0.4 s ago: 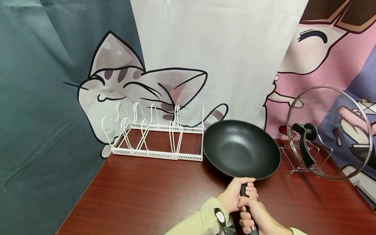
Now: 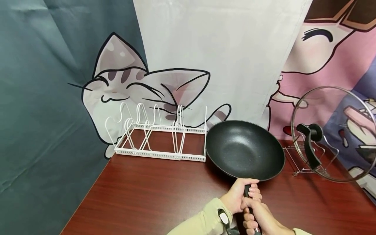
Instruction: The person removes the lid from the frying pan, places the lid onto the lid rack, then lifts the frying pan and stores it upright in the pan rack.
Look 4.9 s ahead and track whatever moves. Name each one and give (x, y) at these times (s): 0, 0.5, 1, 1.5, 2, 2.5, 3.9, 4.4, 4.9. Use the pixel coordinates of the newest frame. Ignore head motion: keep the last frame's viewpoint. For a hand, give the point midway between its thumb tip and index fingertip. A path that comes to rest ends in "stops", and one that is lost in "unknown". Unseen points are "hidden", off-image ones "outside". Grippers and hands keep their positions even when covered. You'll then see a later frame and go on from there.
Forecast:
black frying pan: (246, 151) (245, 151) (245, 151) (246, 147) (248, 141) (248, 137) (239, 126) (238, 124) (236, 122)
left hand: (255, 186) (254, 185) (254, 185) (256, 183) (259, 177) (262, 173) (256, 172) stops
right hand: (245, 211) (243, 210) (243, 210) (246, 209) (250, 204) (254, 200) (248, 200) (244, 201) (242, 201)

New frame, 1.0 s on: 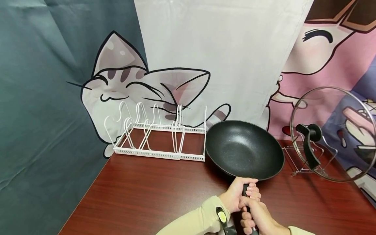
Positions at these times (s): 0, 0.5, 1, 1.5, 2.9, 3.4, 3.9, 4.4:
black frying pan: (245, 151) (246, 147) (248, 141) (248, 137) (240, 126) (238, 124) (236, 122) (240, 123)
left hand: (253, 185) (256, 183) (259, 177) (262, 173) (255, 172) stops
right hand: (243, 210) (246, 209) (249, 204) (254, 199) (248, 199) (244, 201) stops

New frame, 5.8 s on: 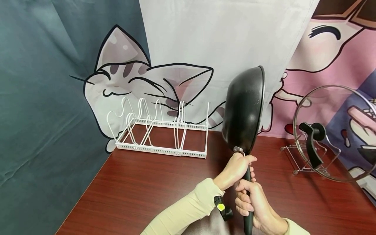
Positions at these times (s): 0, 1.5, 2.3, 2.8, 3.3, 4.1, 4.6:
black frying pan: (244, 110) (248, 82) (247, 73) (244, 72) (232, 70) (204, 68) (199, 70)
left hand: (256, 163) (258, 147) (256, 142) (253, 141) (243, 139) (220, 134) (214, 135)
right hand: (242, 192) (243, 179) (242, 175) (239, 173) (228, 171) (206, 169) (202, 169)

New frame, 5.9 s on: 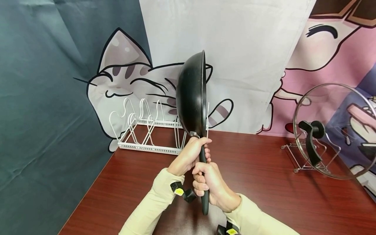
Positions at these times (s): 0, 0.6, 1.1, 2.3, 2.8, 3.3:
black frying pan: (192, 95) (193, 101) (193, 105) (193, 111) stops
left hand: (209, 145) (209, 149) (208, 150) (207, 152) stops

